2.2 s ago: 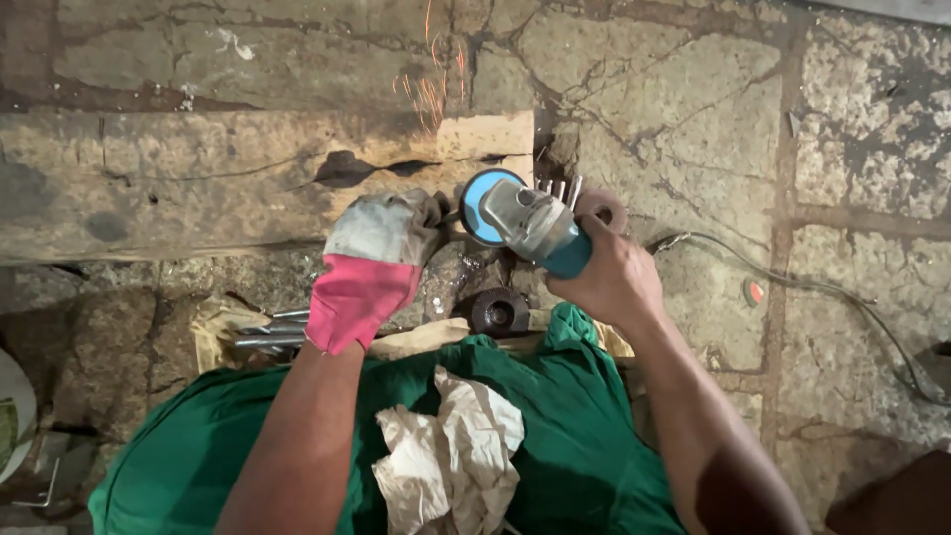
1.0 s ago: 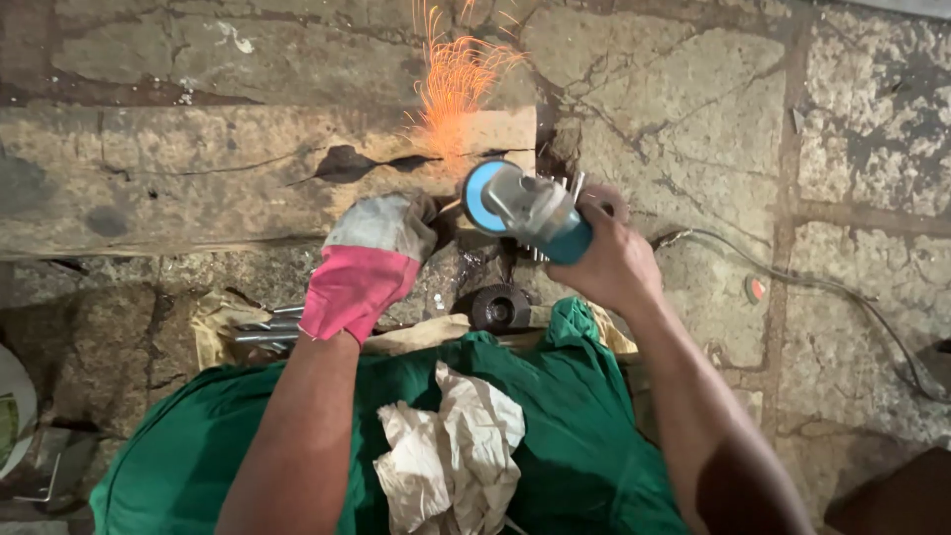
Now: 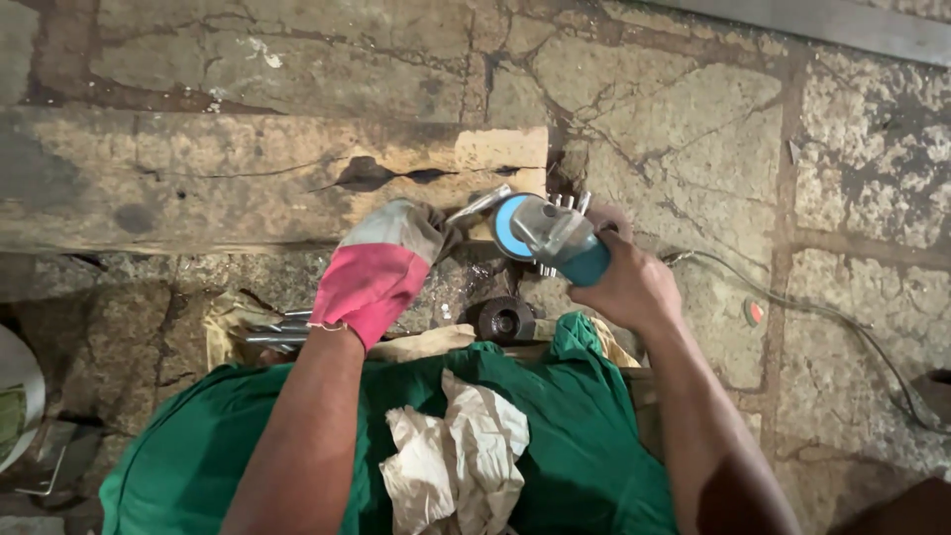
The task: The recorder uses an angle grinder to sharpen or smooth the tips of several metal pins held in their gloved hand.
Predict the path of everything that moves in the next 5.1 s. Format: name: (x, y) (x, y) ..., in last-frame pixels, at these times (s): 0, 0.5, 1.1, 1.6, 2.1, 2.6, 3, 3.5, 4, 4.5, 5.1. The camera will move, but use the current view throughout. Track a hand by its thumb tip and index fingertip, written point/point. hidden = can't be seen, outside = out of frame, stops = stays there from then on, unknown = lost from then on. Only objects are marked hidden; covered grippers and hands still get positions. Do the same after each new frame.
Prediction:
teal angle grinder with blue disc: (565, 242) (579, 226) (583, 236) (577, 225) (601, 226) (586, 221) (582, 217) (578, 216) (579, 239) (578, 249) (599, 242)
left hand: (423, 243)/(428, 235) (430, 226)/(431, 227) (433, 219)/(435, 218) (441, 230)/(434, 213) (434, 224)/(443, 222) (441, 228)/(445, 229) (418, 213)/(429, 215) (390, 190)/(403, 190) (440, 231)/(444, 223) (435, 236)/(437, 239) (441, 226)/(449, 220)
right hand: (571, 294)/(601, 236) (578, 279)/(615, 219) (585, 292)/(620, 233) (578, 278)/(613, 221) (595, 278)/(628, 236) (582, 276)/(618, 222) (580, 273)/(615, 218) (573, 271)/(611, 209) (578, 287)/(605, 230) (582, 300)/(609, 240) (601, 296)/(638, 233)

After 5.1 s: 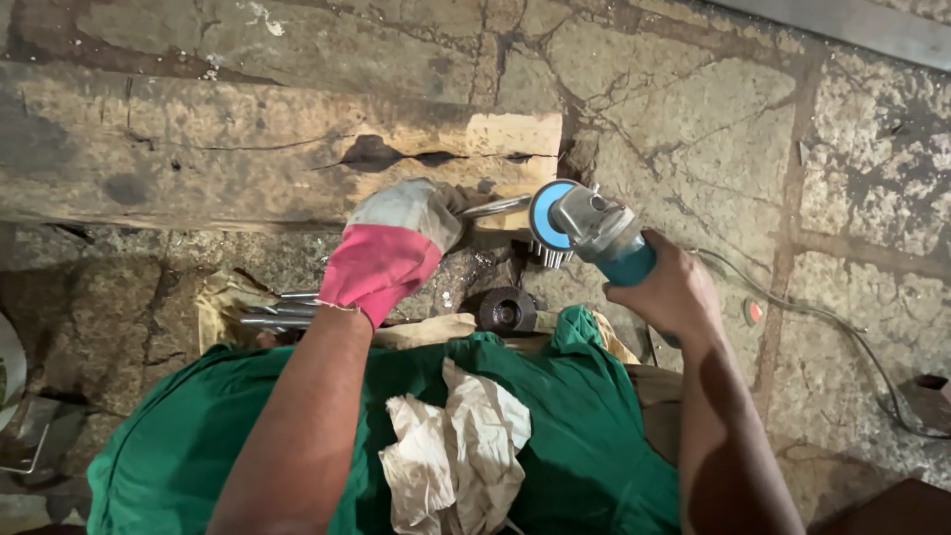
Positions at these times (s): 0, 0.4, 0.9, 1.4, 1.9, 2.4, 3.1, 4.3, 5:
teal angle grinder with blue disc: (609, 241) (595, 216) (589, 222) (592, 228) (584, 227) (586, 243) (596, 243) (601, 244) (600, 224)
left hand: (454, 218)/(462, 212) (457, 238)/(457, 206) (456, 233)/(454, 214) (455, 224)/(454, 213) (450, 230)/(456, 209) (444, 240)/(444, 233) (456, 229)/(452, 238) (457, 233)/(455, 238) (453, 233)/(448, 206)
right hand: (610, 295)/(649, 233) (589, 269)/(625, 217) (584, 274)/(621, 216) (587, 279)/(621, 223) (584, 280)/(615, 226) (585, 292)/(615, 242) (600, 298)/(627, 239) (601, 296)/(629, 246) (594, 277)/(625, 229)

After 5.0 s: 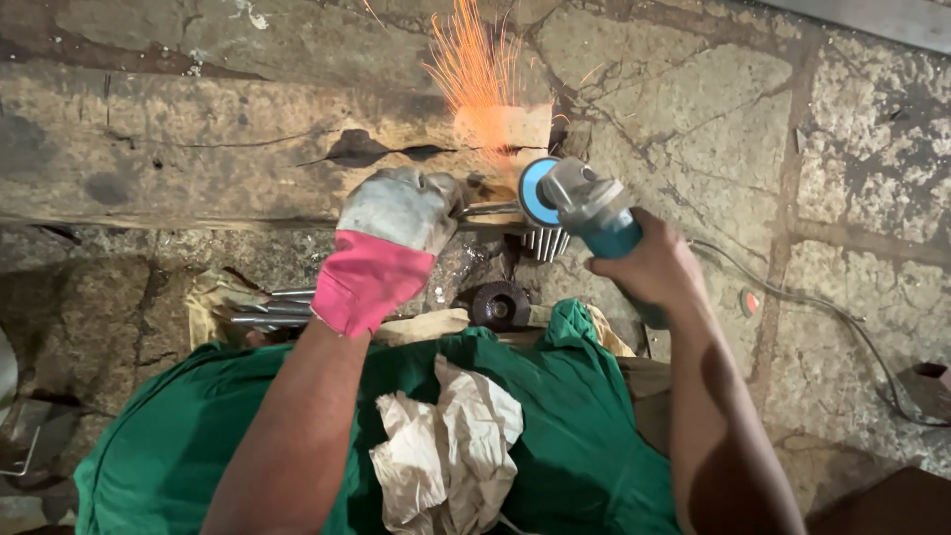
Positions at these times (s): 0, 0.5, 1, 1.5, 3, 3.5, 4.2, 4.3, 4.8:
teal angle grinder with blue disc: (597, 214) (569, 215) (571, 218) (568, 227) (594, 233) (599, 210) (614, 221) (620, 217) (600, 203)
left hand: (446, 226)/(440, 198) (445, 216)/(443, 210) (440, 219)/(439, 195) (435, 218)/(437, 196) (447, 213)/(444, 213) (448, 223)/(446, 195) (427, 228)/(430, 211) (447, 207)/(444, 196) (452, 217)/(435, 193)
right hand: (591, 269)/(623, 219) (567, 270)/(605, 211) (566, 273)/(604, 213) (565, 279)/(601, 217) (594, 287)/(626, 230) (593, 266)/(625, 215) (609, 276)/(644, 219) (611, 270)/(648, 218) (593, 259)/(628, 208)

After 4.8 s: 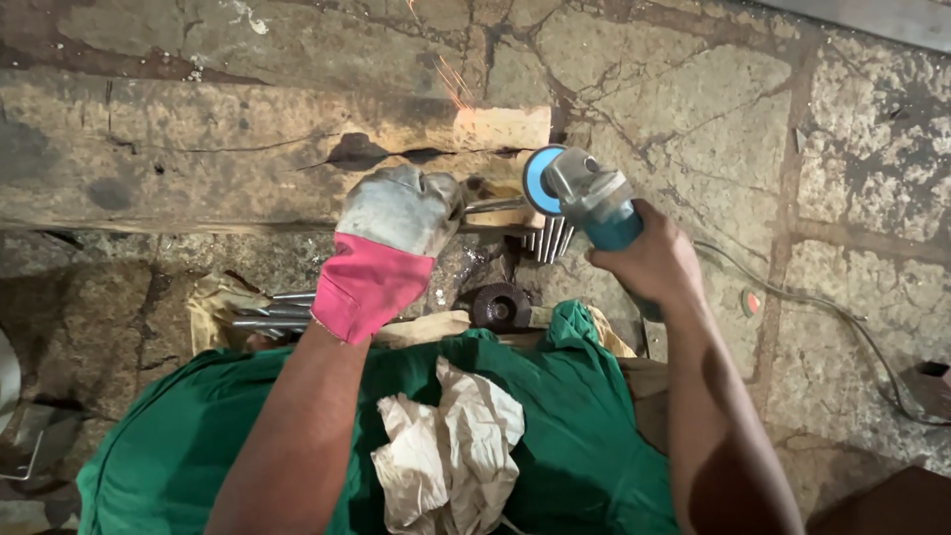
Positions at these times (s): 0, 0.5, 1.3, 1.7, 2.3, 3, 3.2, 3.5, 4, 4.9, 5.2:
teal angle grinder with blue disc: (599, 205) (573, 215) (591, 223) (610, 223) (590, 229) (599, 220) (590, 201) (581, 211) (576, 198) (589, 213) (664, 176)
steel pin: (493, 205) (476, 206) (486, 186) (489, 197) (487, 187) (491, 202) (494, 202) (485, 204) (493, 204) (493, 197) (483, 193)
left hand: (450, 222)/(433, 198) (437, 225)/(438, 203) (428, 214)/(428, 215) (443, 218)/(446, 217) (436, 221)/(439, 220) (438, 204)/(432, 200) (446, 198)/(442, 211) (380, 178)/(395, 187) (453, 214)/(444, 214) (438, 260)/(441, 263) (452, 240)/(439, 250)
right hand: (592, 262)/(627, 210) (570, 269)/(607, 208) (592, 278)/(627, 214) (604, 276)/(641, 220) (591, 280)/(626, 219) (596, 273)/(630, 217) (584, 257)/(616, 206) (580, 263)/(615, 203) (572, 254)/(608, 195) (588, 266)/(624, 206) (633, 225)/(656, 193)

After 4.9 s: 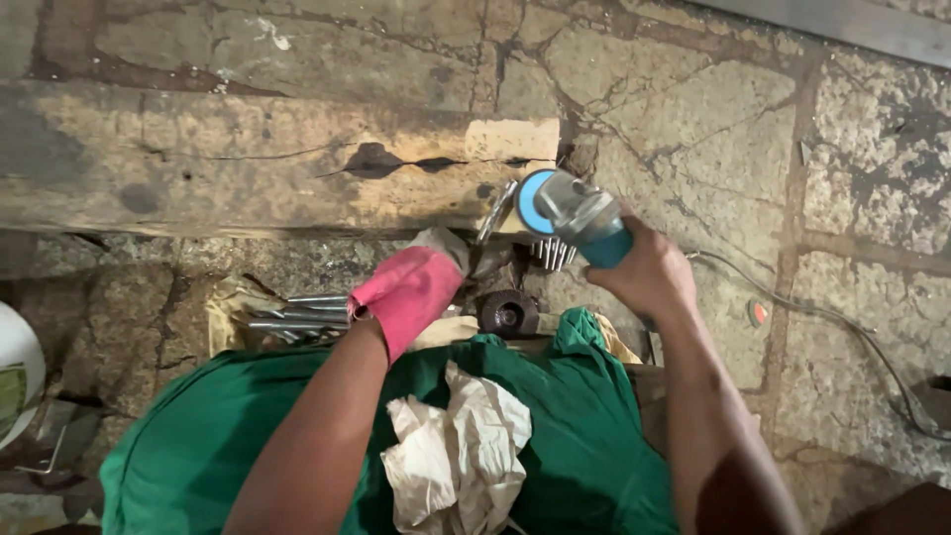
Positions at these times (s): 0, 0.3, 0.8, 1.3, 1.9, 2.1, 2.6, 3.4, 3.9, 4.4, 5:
teal angle grinder with blue disc: (590, 226) (663, 190) (759, 190) (816, 174) (640, 193) (624, 200) (590, 216) (591, 218) (588, 226) (597, 224) (579, 217)
steel pin: (496, 211) (486, 208) (450, 219) (460, 205) (479, 232) (486, 234) (503, 233) (495, 231) (490, 218) (490, 212) (484, 226)
left hand: (443, 273)/(446, 275) (457, 253)/(444, 263) (463, 254)/(442, 263) (445, 255)/(424, 253) (435, 251)/(430, 260) (443, 253)/(436, 253) (449, 261)/(447, 233) (437, 271)/(438, 266) (410, 270)/(414, 263) (408, 263)/(406, 268) (442, 254)/(444, 260)
right hand: (589, 277)/(624, 219) (633, 237)/(655, 206) (718, 216)/(708, 201) (737, 209)/(791, 189) (620, 244)/(664, 205) (610, 253)/(647, 208) (586, 268)/(617, 215) (586, 269)/(619, 218) (587, 276)/(625, 213) (598, 277)/(625, 222) (573, 270)/(598, 225)

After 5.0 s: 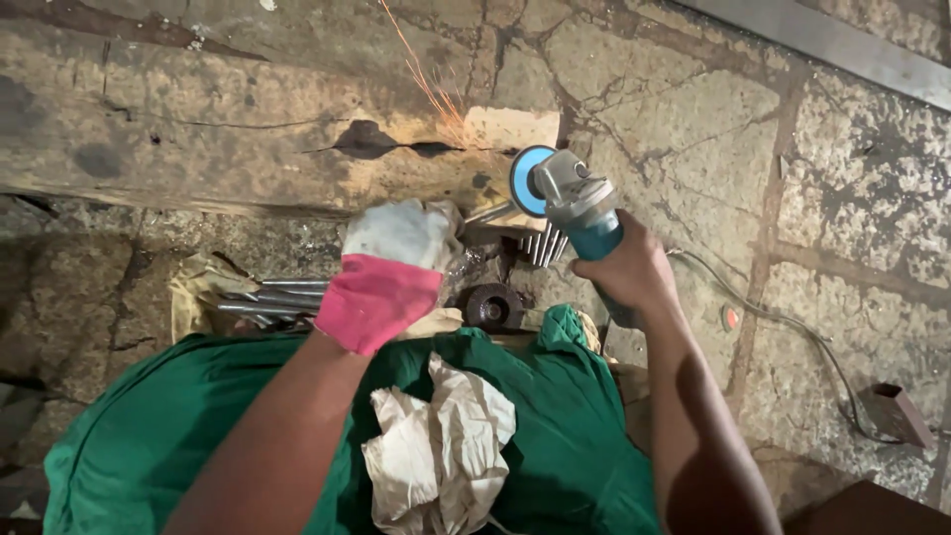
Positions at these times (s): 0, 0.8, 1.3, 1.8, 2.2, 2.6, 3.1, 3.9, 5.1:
teal angle grinder with blue disc: (584, 213) (571, 228) (582, 231) (586, 219) (584, 227) (592, 232) (589, 208) (565, 224) (686, 170)
steel pin: (490, 213) (482, 196) (485, 192) (485, 197) (487, 192) (489, 194) (491, 204) (468, 204) (394, 185)
left hand: (443, 238)/(444, 246) (432, 246)/(431, 240) (386, 279)/(386, 275) (376, 288)/(375, 285) (428, 233)/(424, 233) (436, 223)/(431, 225) (437, 223)/(433, 224) (451, 226)/(448, 223) (415, 244)/(374, 219)
right hand: (575, 266)/(601, 222) (574, 281)/(603, 220) (587, 285)/(613, 220) (585, 275)/(618, 213) (587, 280)/(611, 224) (595, 286)/(618, 230) (583, 264)/(607, 220) (566, 275)/(589, 224) (638, 221)/(673, 188)

